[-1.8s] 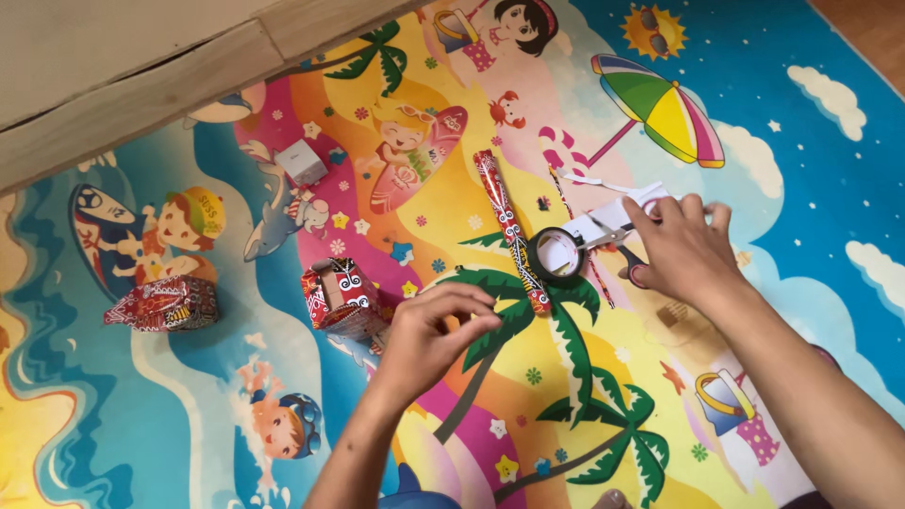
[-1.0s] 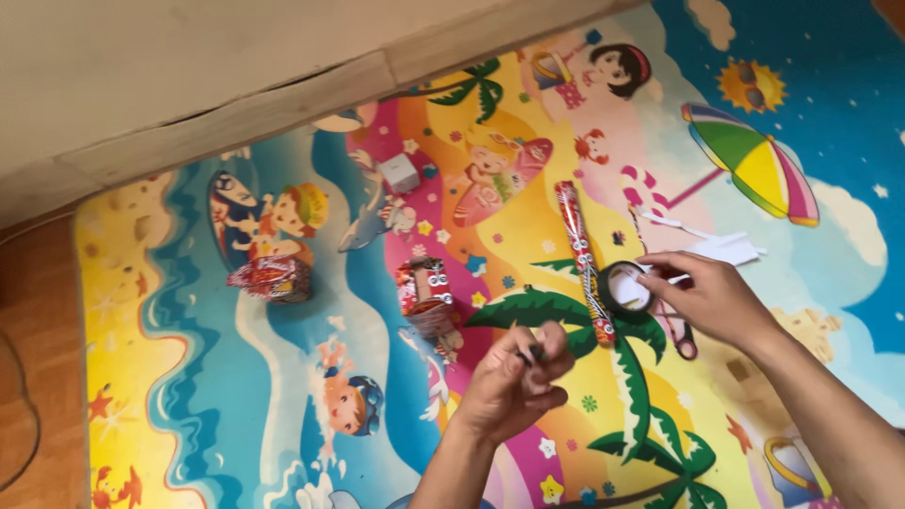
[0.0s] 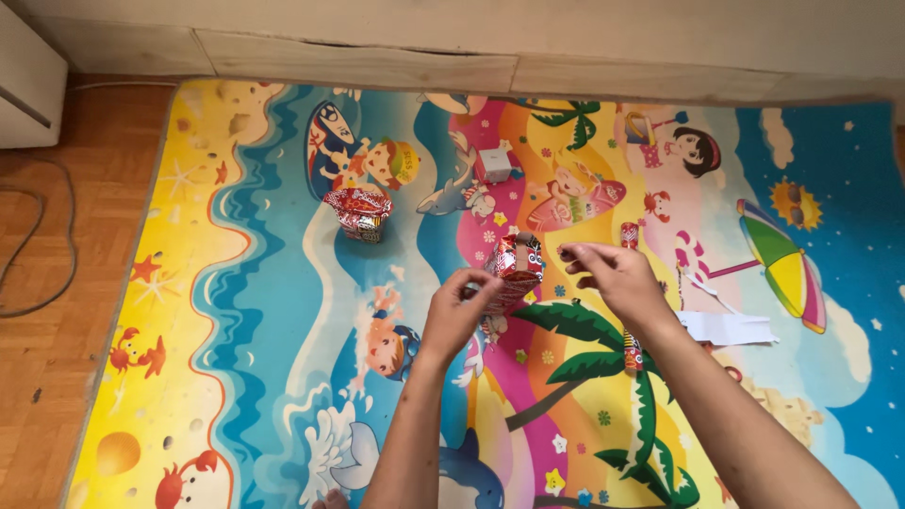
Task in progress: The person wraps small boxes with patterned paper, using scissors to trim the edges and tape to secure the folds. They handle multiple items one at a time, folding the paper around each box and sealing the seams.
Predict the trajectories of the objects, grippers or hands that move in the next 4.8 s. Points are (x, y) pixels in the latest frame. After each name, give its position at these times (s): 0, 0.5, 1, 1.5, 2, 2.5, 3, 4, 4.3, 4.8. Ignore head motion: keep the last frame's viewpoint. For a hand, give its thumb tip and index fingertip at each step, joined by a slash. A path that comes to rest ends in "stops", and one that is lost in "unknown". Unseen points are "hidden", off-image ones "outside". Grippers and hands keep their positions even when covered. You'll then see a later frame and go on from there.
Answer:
small piece of black tape: (568, 256) (531, 259) hidden hidden hidden hidden (554, 241) (546, 239) (523, 241) (520, 240)
left hand: (501, 283)/(500, 282) (522, 305)/(517, 299) (521, 304)/(513, 300) (521, 304)/(511, 300) (517, 303)/(508, 300) (519, 300)/(511, 298) (500, 260)/(502, 262) (490, 239)/(496, 240) (507, 236)/(505, 228) (518, 242)/(513, 229)
right hand: (574, 254)/(563, 250) (537, 263)/(533, 259) (527, 280)/(525, 275) (524, 272)/(529, 267) (519, 264)/(532, 258) (513, 265)/(537, 257) (554, 241)/(545, 253) (553, 242)/(547, 239) (538, 252)/(537, 247) (528, 248)/(530, 240)

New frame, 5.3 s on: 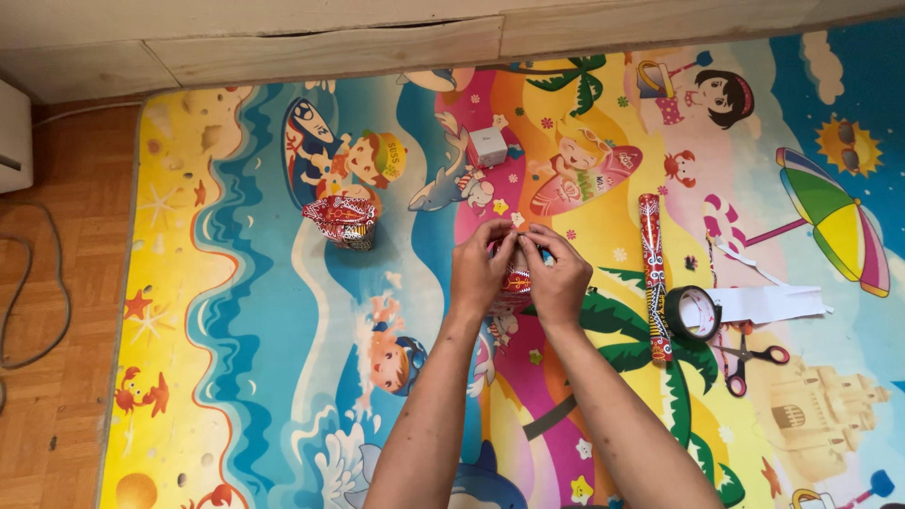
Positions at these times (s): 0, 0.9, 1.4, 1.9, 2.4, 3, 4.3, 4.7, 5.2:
tall box wrapped in red patterned paper: (515, 280) (519, 278) (513, 281) (508, 282) (509, 279) (533, 235) (608, 193) (677, 157) (714, 175)
left hand: (514, 234)/(506, 221) (514, 236)/(509, 226) (512, 250)/(513, 240) (497, 268)/(508, 263) (476, 292)/(496, 254) (457, 256)/(418, 246) (672, 243)/(552, 179) (673, 281)/(569, 160) (696, 312)/(615, 149)
right hand: (525, 240)/(532, 234) (535, 248)/(538, 225) (525, 255)/(523, 242) (523, 299)/(515, 251) (519, 301)/(511, 255) (563, 232)/(591, 196) (715, 241)/(686, 205) (756, 234)/(716, 202) (687, 241)/(658, 213)

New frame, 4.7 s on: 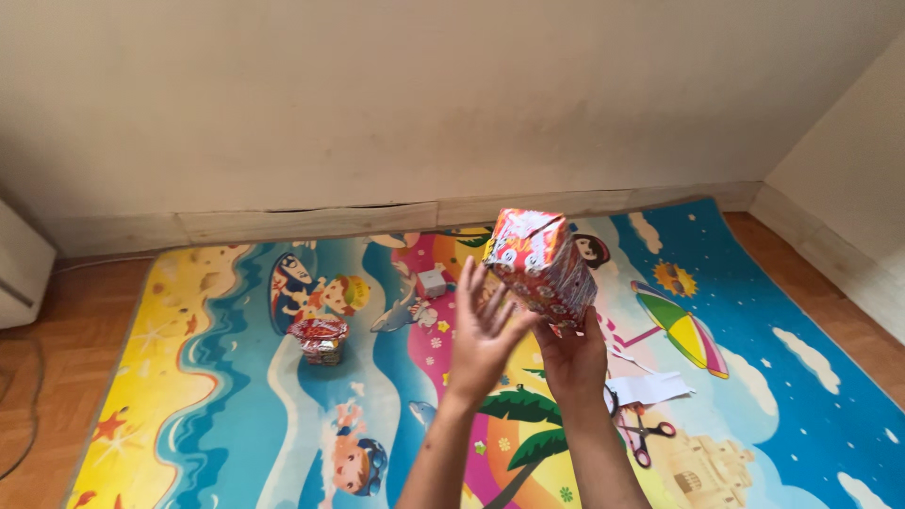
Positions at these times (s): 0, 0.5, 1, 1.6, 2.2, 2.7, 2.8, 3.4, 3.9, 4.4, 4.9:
tall box wrapped in red patterned paper: (540, 269) (548, 269) (520, 277) (530, 291) (517, 297) (502, 297) (521, 303) (552, 326) (558, 331) (487, 306) (501, 324)
left hand: (530, 317)/(473, 264) (547, 336)/(491, 254) (532, 311)/(490, 263) (542, 323)/(499, 275) (518, 321)/(500, 278) (498, 313)/(487, 278) (497, 315)/(488, 282) (543, 382)/(529, 310) (526, 378)/(519, 303) (455, 291)/(465, 267) (459, 296)/(509, 299)
right hand: (593, 310)/(569, 295) (557, 318)/(537, 302) (557, 302)/(553, 279) (562, 304)/(548, 293) (586, 297)/(574, 292) (518, 324)/(564, 268) (548, 316)/(561, 275) (581, 355)/(574, 282) (578, 363)/(586, 260) (498, 318)/(558, 278) (535, 288)/(529, 271)

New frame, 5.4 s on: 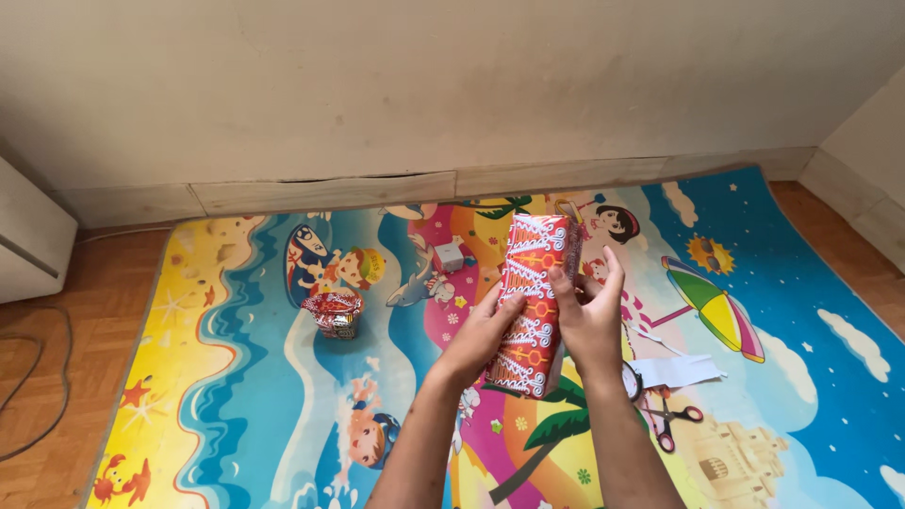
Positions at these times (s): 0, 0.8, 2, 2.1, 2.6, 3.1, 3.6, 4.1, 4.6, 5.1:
tall box wrapped in red patterned paper: (534, 305) (516, 327) (377, 310) (375, 310) (375, 345) stops
sheet of red patterned wrapping paper: (592, 373) (592, 373) (592, 373) (592, 373) (592, 373) (592, 373) (592, 373) (590, 358) (598, 365) (499, 372)
left hand: (515, 293)/(529, 286) (476, 306)/(528, 311) (394, 334)/(358, 326) (393, 334)/(357, 328) (390, 351)/(365, 367) (485, 398)/(462, 382) (522, 457)/(506, 441) (521, 467)/(503, 452) (520, 450)/(505, 443) (517, 377)/(515, 377)
right hand: (554, 273)/(604, 251) (549, 289)/(585, 241) (466, 398)/(470, 402) (462, 400)/(465, 403) (468, 393)/(473, 400) (620, 360)/(610, 353) (705, 393)/(709, 394) (593, 423)/(611, 410) (604, 413)/(619, 409) (523, 467)/(535, 439)

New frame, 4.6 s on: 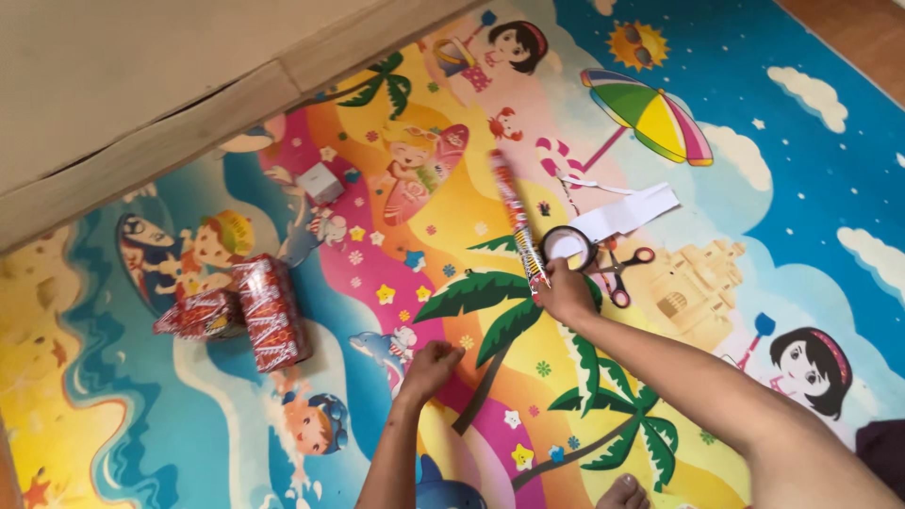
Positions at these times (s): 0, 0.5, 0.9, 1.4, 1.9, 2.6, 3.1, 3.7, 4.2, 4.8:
sheet of red patterned wrapping paper: (520, 229) (400, 298) (411, 317) (406, 309) (419, 300) (412, 298) (388, 305) (405, 296) (411, 297) (412, 305)
small white and red box: (320, 184) (320, 184) (320, 184) (320, 184) (320, 184) (320, 184) (320, 184) (396, 260) (417, 315) (443, 330)
left hand: (462, 348)/(448, 343) (417, 303)/(421, 296) (414, 332)/(426, 318) (408, 316)/(344, 289) (393, 327)/(383, 310) (389, 333)/(387, 322) (386, 332)/(381, 318) (385, 331)/(379, 317) (389, 336)/(383, 322) (390, 340)/(383, 328)
right hand: (536, 282)/(550, 269) (448, 401)/(454, 366) (426, 344)/(425, 343) (428, 317)/(434, 312) (456, 282)/(464, 282) (452, 293)/(448, 289) (304, 220)/(348, 175) (397, 288)/(408, 243) (424, 342)/(417, 295) (448, 352)/(438, 305)

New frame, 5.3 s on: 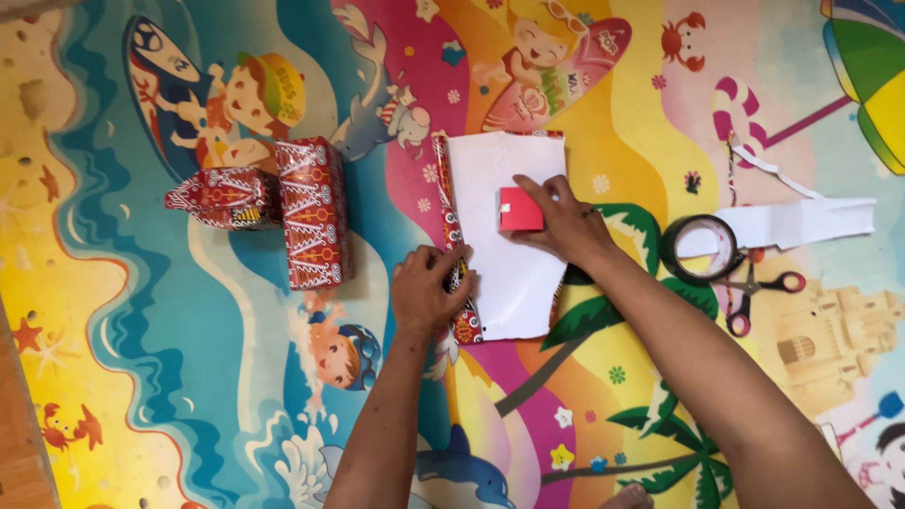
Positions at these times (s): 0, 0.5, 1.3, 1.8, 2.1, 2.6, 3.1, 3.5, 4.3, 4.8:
small white and red box: (520, 211) (514, 190) (505, 195) (515, 203) (520, 203) (518, 195) hidden hidden hidden hidden
left hand: (471, 275)/(464, 250) (462, 246)/(446, 216) (461, 228)/(444, 193) (509, 224)/(486, 194) (495, 209)/(490, 180) (493, 203)/(469, 172) (494, 203)/(465, 176) (510, 202)/(495, 174) (508, 207)/(491, 174) (502, 204)/(494, 168)
right hand: (515, 245)/(520, 183) (506, 226)/(514, 161) (512, 230)/(509, 166) (512, 232)/(513, 175) (514, 234)/(519, 175) (521, 226)/(519, 171) (513, 225)/(510, 174) (516, 225)/(517, 176) (517, 203)/(520, 209) (503, 219)/(516, 176)

